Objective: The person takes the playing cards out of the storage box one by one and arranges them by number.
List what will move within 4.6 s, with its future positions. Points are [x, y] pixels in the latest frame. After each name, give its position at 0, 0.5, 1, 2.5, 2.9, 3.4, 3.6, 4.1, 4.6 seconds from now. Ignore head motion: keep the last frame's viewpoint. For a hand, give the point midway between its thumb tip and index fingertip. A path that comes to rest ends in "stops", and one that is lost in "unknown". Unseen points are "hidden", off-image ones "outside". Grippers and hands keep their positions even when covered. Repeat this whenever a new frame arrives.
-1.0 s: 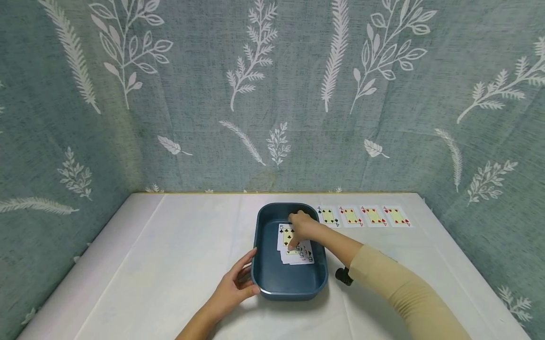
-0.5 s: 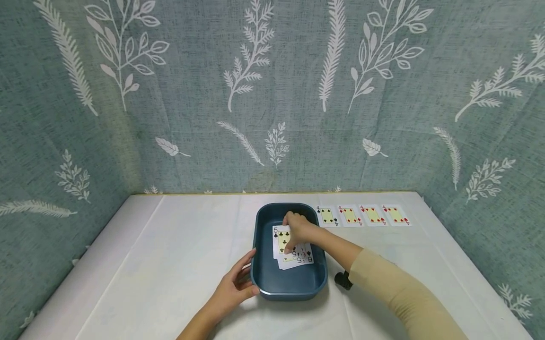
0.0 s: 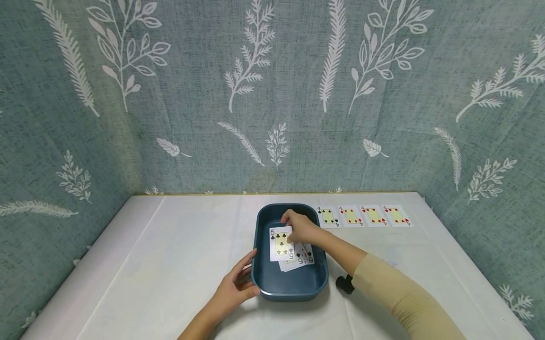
five of clubs playing card: [282, 244] [274, 243] [275, 245] [325, 228] [340, 225] [343, 229] [341, 230] [340, 237] [336, 242]
right hand: [277, 232] [270, 230] [271, 230] [323, 215] [339, 211] [340, 215] [338, 217] [336, 224] [331, 229]

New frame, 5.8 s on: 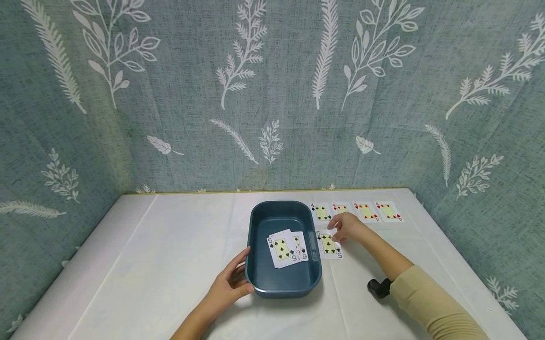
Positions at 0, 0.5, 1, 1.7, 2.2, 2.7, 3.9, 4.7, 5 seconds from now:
right hand: [323, 234] [323, 234] [322, 231] [307, 217] [290, 219] [278, 229] [274, 245] [270, 236] [270, 234]

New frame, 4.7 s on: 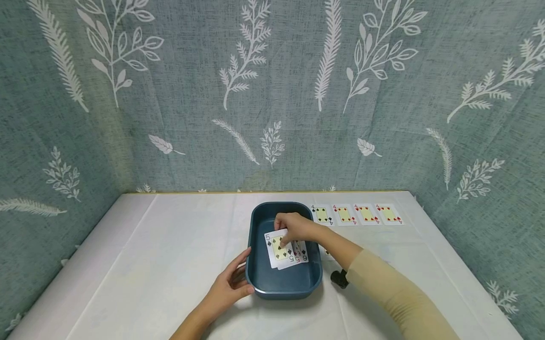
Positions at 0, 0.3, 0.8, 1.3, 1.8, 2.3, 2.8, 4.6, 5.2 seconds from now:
five of spades playing card: [279, 248] [279, 246] [281, 248] [296, 244] [315, 245] [336, 239] [352, 241] [357, 245] [358, 246]
right hand: [271, 237] [271, 235] [273, 234] [287, 229] [306, 230] [326, 224] [342, 227] [345, 233] [346, 235]

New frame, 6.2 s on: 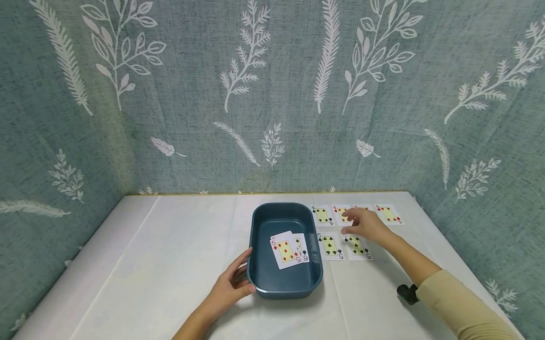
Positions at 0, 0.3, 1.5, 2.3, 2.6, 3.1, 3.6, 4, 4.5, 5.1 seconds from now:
five of diamonds playing card: [285, 250] [285, 250] [285, 250] [285, 250] [285, 250] [285, 250] [284, 250] [284, 251] [278, 248] [280, 231]
right hand: [334, 223] [326, 220] [285, 222] [274, 237] [276, 241] [277, 245] [278, 244] [275, 241] [270, 235] [275, 218]

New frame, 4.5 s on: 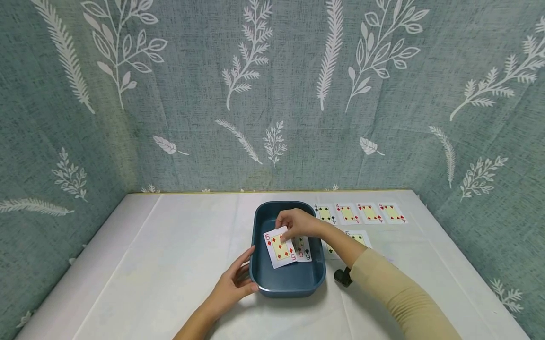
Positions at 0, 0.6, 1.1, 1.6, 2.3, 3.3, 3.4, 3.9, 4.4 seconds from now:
five of diamonds playing card: [280, 246] [283, 230] [301, 224] [326, 220] [354, 226] [386, 237] [388, 239] [388, 243] [388, 245]
right hand: [272, 234] [277, 217] [294, 211] [317, 208] [346, 213] [375, 224] [376, 226] [375, 231] [376, 234]

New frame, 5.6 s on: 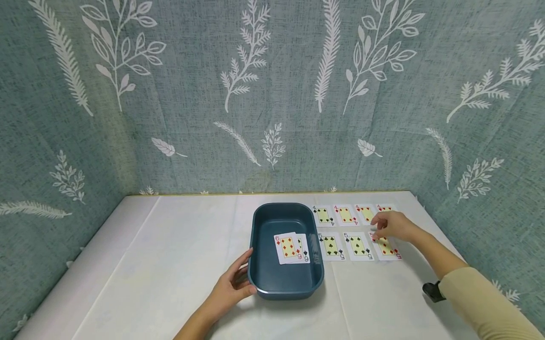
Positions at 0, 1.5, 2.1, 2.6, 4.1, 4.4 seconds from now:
right hand: [364, 231] [322, 222] [298, 225] [284, 228] [276, 241] [275, 238]

